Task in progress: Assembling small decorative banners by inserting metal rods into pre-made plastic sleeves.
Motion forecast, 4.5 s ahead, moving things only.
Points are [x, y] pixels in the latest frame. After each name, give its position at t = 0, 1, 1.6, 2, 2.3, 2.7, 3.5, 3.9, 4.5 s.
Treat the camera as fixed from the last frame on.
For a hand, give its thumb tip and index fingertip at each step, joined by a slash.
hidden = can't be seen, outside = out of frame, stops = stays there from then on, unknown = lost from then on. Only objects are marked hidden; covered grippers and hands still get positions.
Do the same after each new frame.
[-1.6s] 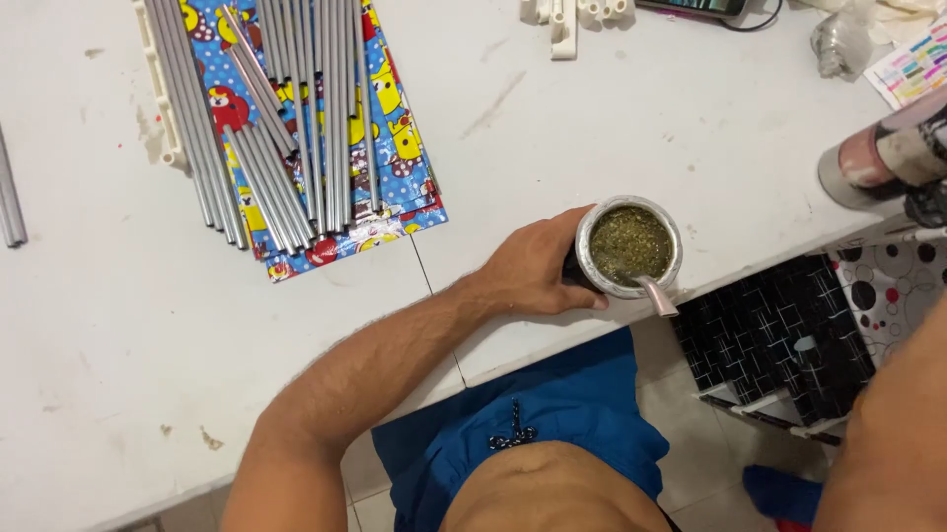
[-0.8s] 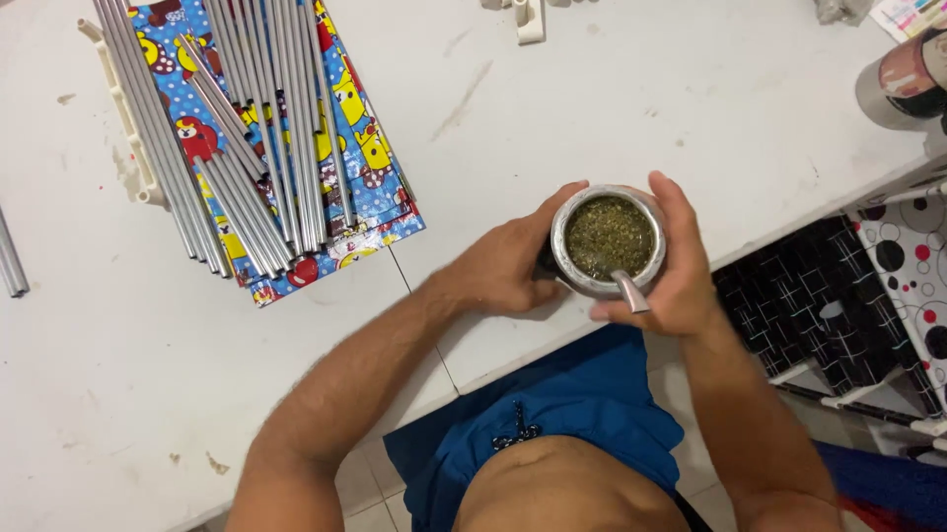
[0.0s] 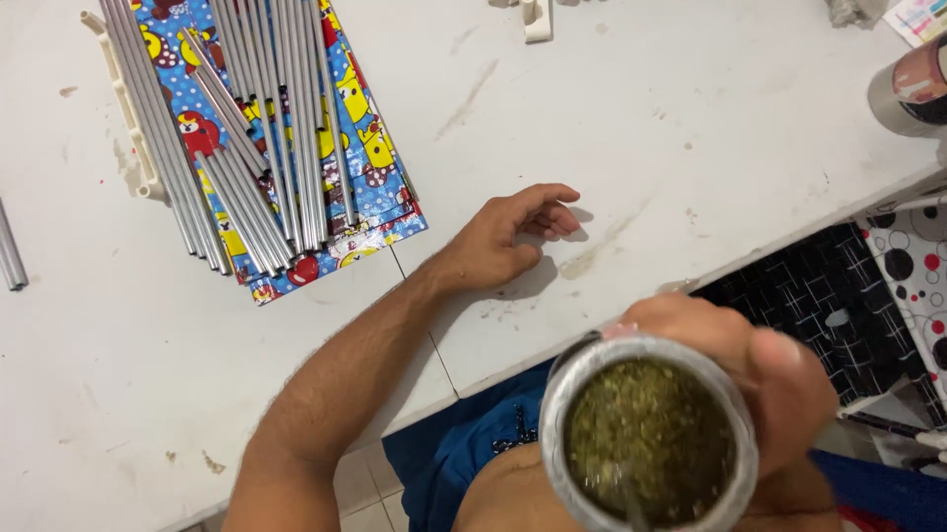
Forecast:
mate cup with metal straw: [647, 433] [593, 408] [656, 369] [812, 139] [842, 105] [834, 109] hidden hidden hidden
bundle of short metal rods: [228, 96] [228, 96] [228, 96] [228, 96] [228, 96] [228, 96] [228, 96] [203, 81] [216, 26]
left hand: [520, 257]/[576, 200] [523, 257]/[575, 216] [524, 256]/[577, 216] [524, 258]/[577, 219] [524, 256]/[573, 217] [530, 256]/[575, 217] [227, 131]/[217, 113] [235, 93]/[200, 90] [221, 40]/[220, 41]
right hand: [759, 403]/[804, 365] [817, 419]/[703, 356] [843, 360]/[831, 300] [775, 177]/[889, 103] [811, 123]/[902, 66] [801, 158]/[884, 109] [411, 185]/[413, 168] [419, 180]/[418, 164] [422, 176]/[418, 159]

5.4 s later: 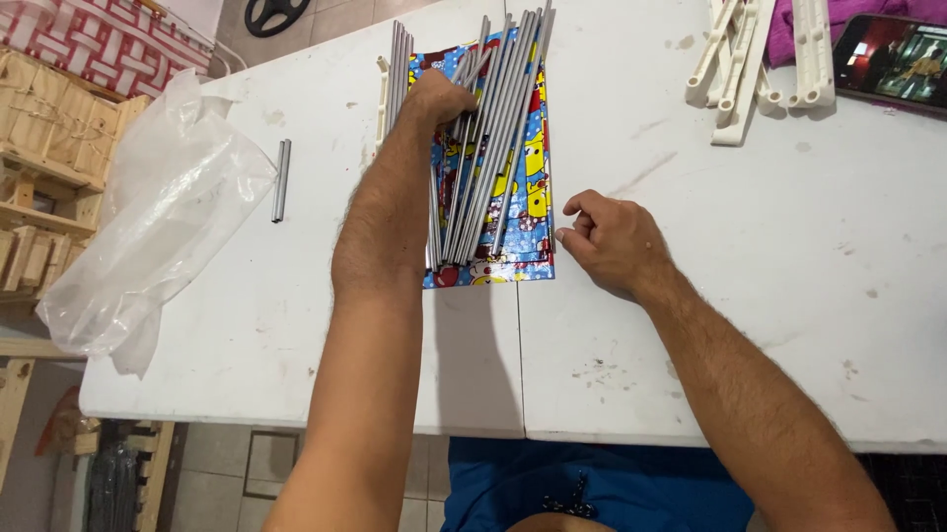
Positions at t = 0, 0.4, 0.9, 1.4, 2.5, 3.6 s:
bundle of short metal rods: [462, 81] [448, 78] [450, 67] [473, 81] [639, 172] [666, 194]
left hand: [473, 101]/[457, 102] [457, 97]/[454, 105] [452, 83]/[449, 80] [476, 110]/[463, 108] [669, 192]/[672, 195] unknown
right hand: [566, 232]/[568, 219] [569, 231]/[572, 218] [567, 232]/[569, 219] [569, 231]/[573, 220] [629, 211]/[664, 122] [645, 165]/[640, 187]

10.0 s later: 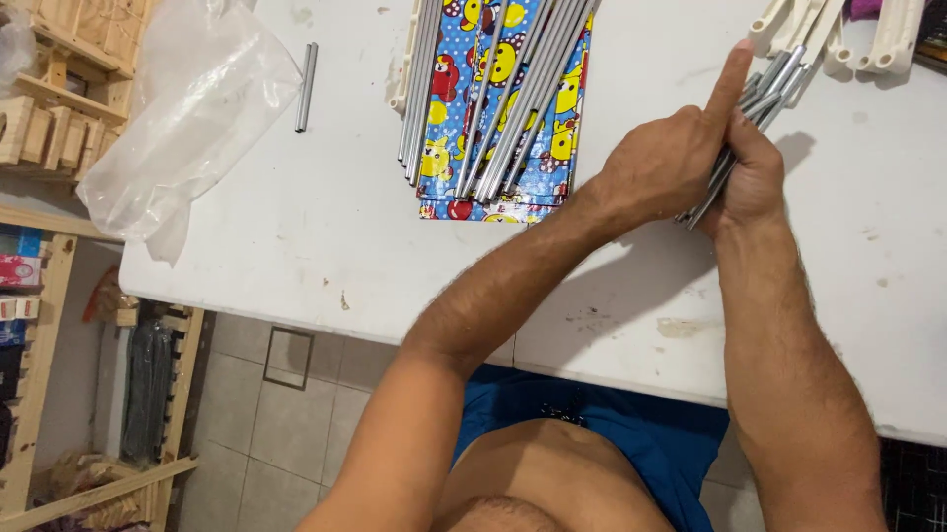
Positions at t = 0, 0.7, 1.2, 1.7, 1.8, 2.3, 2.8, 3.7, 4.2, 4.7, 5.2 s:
bundle of short metal rods: [743, 140] [740, 146] [738, 143] [774, 143] [766, 134] [746, 136] [724, 144] [742, 145] [758, 136] [789, 137] [790, 130]
small bunch of short metal rods: [732, 121] [709, 142] [706, 146] hidden hidden hidden hidden hidden hidden hidden hidden
bunch of long metal rods: [533, 98] [533, 98] [533, 98] [533, 98] [533, 98] [533, 98] [541, 88] [585, 86] [555, 104] [628, 67] [649, 78]
left hand: [721, 135]/[738, 54] [719, 144]/[744, 54] [721, 153]/[730, 63] [683, 186]/[687, 142] [666, 167]/[668, 136] [566, 46]/[568, 34] [549, 34]/[537, 30] [620, 102]/[610, 106] [684, 136]/[672, 146] [626, 78]/[627, 73] [655, 107]/[637, 110]
right hand: [730, 112]/[707, 131] [703, 126]/[715, 140] [699, 136]/[720, 149] [753, 113]/[758, 118] [726, 119]/[740, 121] [701, 129]/[714, 132] [682, 141]/[701, 144] [701, 135]/[726, 132] [709, 125]/[731, 137] [743, 120]/[762, 138] [750, 124]/[770, 125]

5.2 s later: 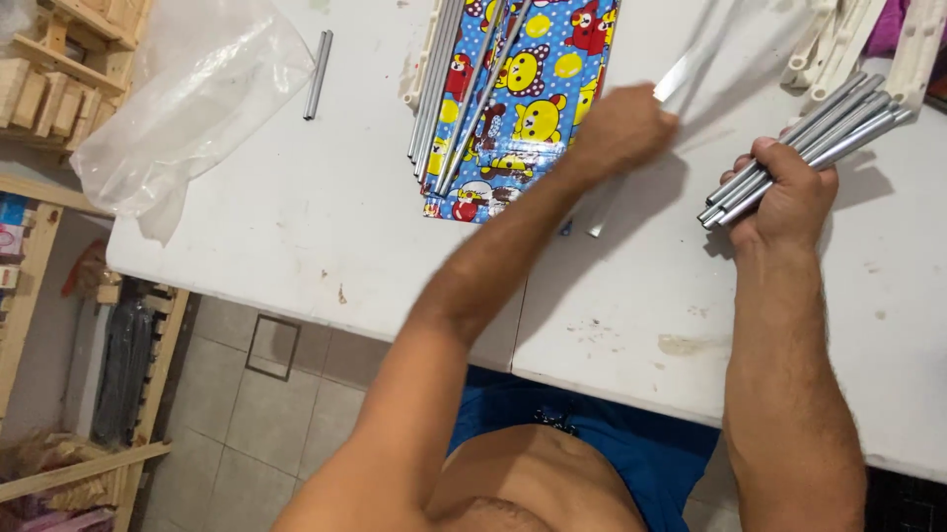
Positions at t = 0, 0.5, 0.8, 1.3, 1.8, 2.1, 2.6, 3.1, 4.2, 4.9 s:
bundle of short metal rods: [799, 151] [784, 151] [789, 157] [781, 160] [785, 162] [808, 154] [787, 150] [788, 159] [771, 164] [759, 165]
bunch of long metal rods: [666, 89] hidden hidden hidden [769, 89] stops
few long metal rods: [478, 95] [468, 86] [475, 74] [604, 96] [733, 78] hidden hidden hidden hidden hidden
bunch of long metal rods: [434, 89] [434, 89] [434, 89] [434, 89] [434, 89] [434, 89] [429, 80] [422, 94] [668, 78] [725, 68]
left hand: [668, 118]/[649, 120] [487, 96]/[464, 96] [475, 98]/[459, 93] [633, 68]/[639, 54] [742, 69]/[747, 45] [638, 76]/[643, 42] [432, 106]/[417, 104] [432, 115]/[413, 113] [653, 87]/[662, 64] [715, 96]/[707, 55]
right hand: [761, 142]/[780, 144] [744, 147]/[769, 145] [741, 147]/[767, 158] [735, 148]/[751, 161] [743, 149]/[763, 164] [761, 149]/[783, 144] [746, 151]/[763, 145] [733, 152]/[755, 165] [722, 156]/[740, 160] [710, 160]/[725, 154]

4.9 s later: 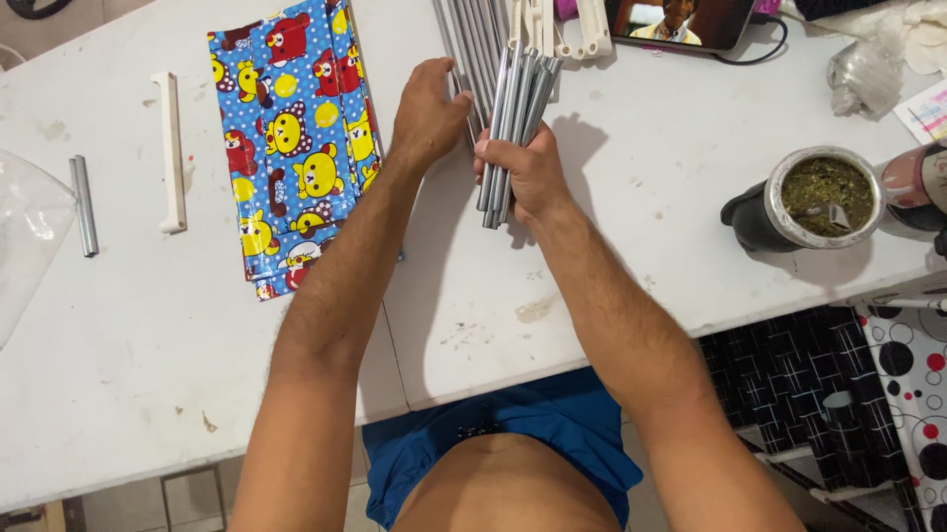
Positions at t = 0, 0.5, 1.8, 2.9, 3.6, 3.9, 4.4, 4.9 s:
bundle of short metal rods: [515, 136] [509, 136] [439, 165] [436, 164] [432, 155] [437, 157] [477, 141] [445, 154]
bunch of long metal rods: [460, 66] [442, 82] stops
small cartoon-print plastic sleeves: [296, 136] [296, 136] [291, 113] [303, 73] [286, 59] [284, 56] [343, 282] [366, 305]
large cartoon-print plastic sleeves: [300, 148] [300, 148] [290, 132] [306, 102] stops
left hand: [470, 90]/[449, 59] [456, 142]/[453, 105] [368, 223]/[331, 169] [318, 82]/[271, 81] [305, 84]/[259, 81] [273, 70]/[253, 66] [280, 294]/[306, 253] [386, 354]/[399, 260]
right hand: [477, 147]/[488, 137] [465, 152]/[478, 140] [415, 207]/[420, 198] [414, 207]/[420, 202] [415, 206]/[421, 194] [419, 205]/[424, 195] [442, 181]/[443, 174] [424, 195]/[440, 167]

